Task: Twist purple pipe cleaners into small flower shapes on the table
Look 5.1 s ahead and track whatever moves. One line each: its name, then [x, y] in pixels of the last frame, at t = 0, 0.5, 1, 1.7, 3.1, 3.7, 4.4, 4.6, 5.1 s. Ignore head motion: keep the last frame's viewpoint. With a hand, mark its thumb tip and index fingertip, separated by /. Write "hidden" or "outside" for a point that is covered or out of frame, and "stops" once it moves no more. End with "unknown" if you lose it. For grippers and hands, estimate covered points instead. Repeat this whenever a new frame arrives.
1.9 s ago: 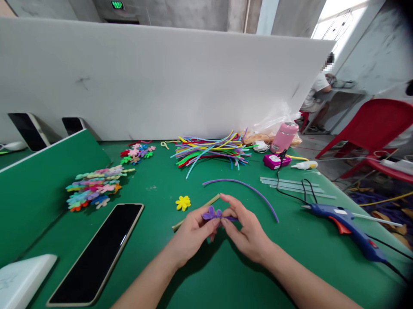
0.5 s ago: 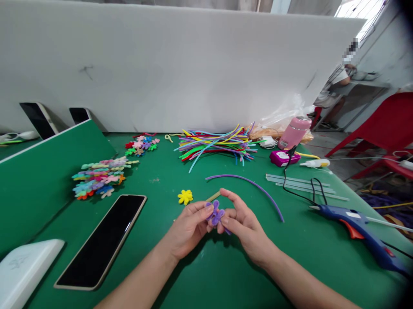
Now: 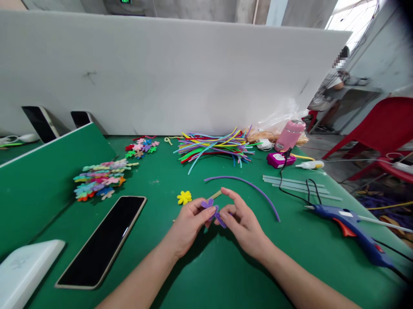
purple pipe cleaner flower: [212, 210] [209, 211] [208, 212] [213, 210] [220, 201] [223, 210] [215, 207] [217, 209] [221, 209]
left hand: [217, 208]/[214, 212] [217, 207]/[212, 216] [218, 209]/[217, 212] [221, 210]/[216, 224] [230, 200]/[226, 202] [231, 211]/[227, 223] [224, 205]/[219, 214] [227, 208]/[220, 218] [229, 210]/[226, 221]
right hand: [222, 214]/[221, 191] [225, 213]/[222, 189] [220, 221]/[213, 204] [223, 213]/[223, 191] [230, 210]/[225, 191] [233, 211]/[230, 191] [238, 216]/[235, 190] [231, 220]/[227, 198] [234, 214]/[231, 191]

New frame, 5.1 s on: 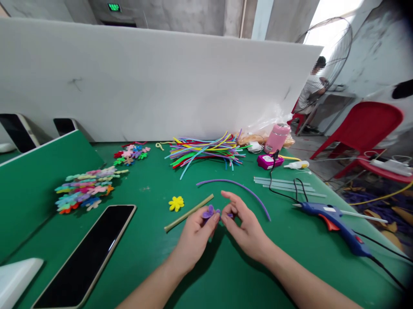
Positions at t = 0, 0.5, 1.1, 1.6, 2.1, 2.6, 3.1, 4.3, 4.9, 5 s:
purple pipe cleaner flower: [212, 213] [210, 213] [206, 211] [203, 209] [208, 213] [210, 214] [204, 210] [211, 212] [210, 216] [209, 216]
left hand: [220, 213]/[218, 225] [218, 212]/[215, 224] [216, 210]/[212, 221] [214, 207]/[211, 212] [218, 211]/[217, 215] [220, 214]/[219, 225] [214, 208]/[209, 218] [220, 212]/[219, 223] [221, 218]/[218, 227] [221, 218]/[218, 226]
right hand: [225, 217]/[221, 195] [221, 215]/[220, 198] [224, 219]/[222, 196] [224, 228]/[218, 202] [221, 221]/[218, 203] [223, 214]/[222, 196] [226, 215]/[225, 189] [224, 215]/[221, 194] [223, 221]/[219, 195] [223, 221]/[219, 195]

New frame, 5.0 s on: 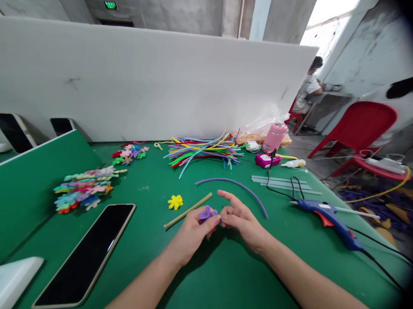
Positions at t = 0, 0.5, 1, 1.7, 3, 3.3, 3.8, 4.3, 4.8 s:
left hand: [220, 216]/[216, 224] [220, 217]/[218, 228] [214, 210]/[208, 215] [218, 211]/[216, 220] [215, 209]/[212, 216] [215, 209]/[212, 217] [217, 212]/[216, 220] [214, 209]/[211, 217] [215, 211]/[209, 217]
right hand: [221, 218]/[217, 194] [223, 213]/[218, 194] [221, 221]/[223, 190] [221, 213]/[221, 191] [223, 215]/[223, 190] [224, 214]/[223, 189] [223, 211]/[219, 196] [225, 205]/[220, 194] [223, 219]/[222, 195]

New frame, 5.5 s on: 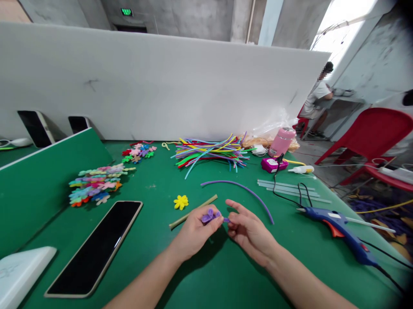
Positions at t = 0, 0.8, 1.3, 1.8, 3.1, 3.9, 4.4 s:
purple pipe cleaner flower: [211, 217] [223, 209] [232, 205] [235, 203] [230, 207] [231, 205] [227, 215]
left hand: [224, 217]/[223, 225] [224, 215]/[219, 224] [228, 222]/[229, 228] [229, 226]/[233, 229] [232, 225]/[229, 242] [231, 223]/[224, 237] [227, 225]/[225, 242]
right hand: [230, 217]/[228, 202] [227, 214]/[228, 194] [233, 206]/[236, 193] [229, 209]/[233, 195] [230, 209]/[233, 192] [231, 206]/[235, 191] [231, 206]/[233, 193]

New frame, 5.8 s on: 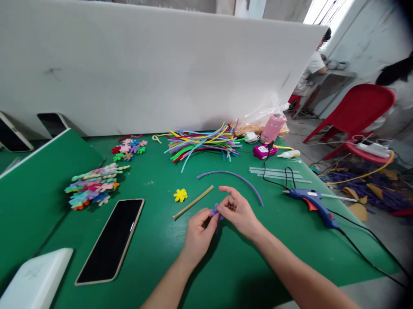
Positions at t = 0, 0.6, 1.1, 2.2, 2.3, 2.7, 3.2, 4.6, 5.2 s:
purple pipe cleaner flower: [217, 212] [212, 203] [212, 201] [217, 198] [217, 198] [219, 197] [221, 195] [216, 195] [210, 207]
left hand: [220, 215]/[219, 226] [213, 207]/[215, 214] [218, 211]/[219, 217] [216, 212]/[217, 220] [216, 212]/[216, 223] [220, 214]/[218, 229] [217, 212]/[217, 221] [218, 218]/[220, 228] [211, 204]/[209, 211]
right hand: [217, 207]/[219, 190] [219, 200]/[218, 187] [218, 202]/[220, 187] [224, 196]/[225, 188] [224, 196]/[225, 187] [220, 197]/[223, 188] [222, 196]/[225, 187] [216, 203]/[220, 188] [211, 220]/[211, 194]

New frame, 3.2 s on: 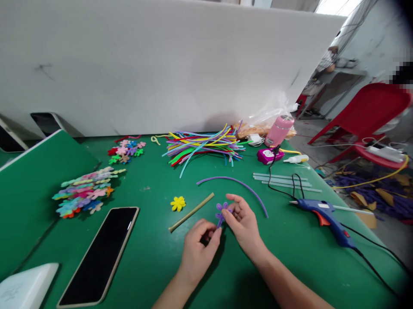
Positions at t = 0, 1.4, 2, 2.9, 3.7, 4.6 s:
purple pipe cleaner flower: [223, 211] [217, 210] [210, 226] [198, 197] [192, 198] [192, 198]
thin bamboo stick: [192, 212] [192, 212] [192, 212] [192, 212] [192, 214] [198, 222]
left hand: [218, 227]/[218, 238] [219, 233]/[221, 245] [211, 218]/[209, 226] [194, 189]/[194, 200] [203, 220]/[206, 213] [207, 225]/[212, 227]
right hand: [224, 209]/[227, 197] [217, 216]/[222, 198] [211, 237]/[212, 205] [216, 222]/[213, 213] [232, 201]/[229, 192] [246, 182]/[246, 172]

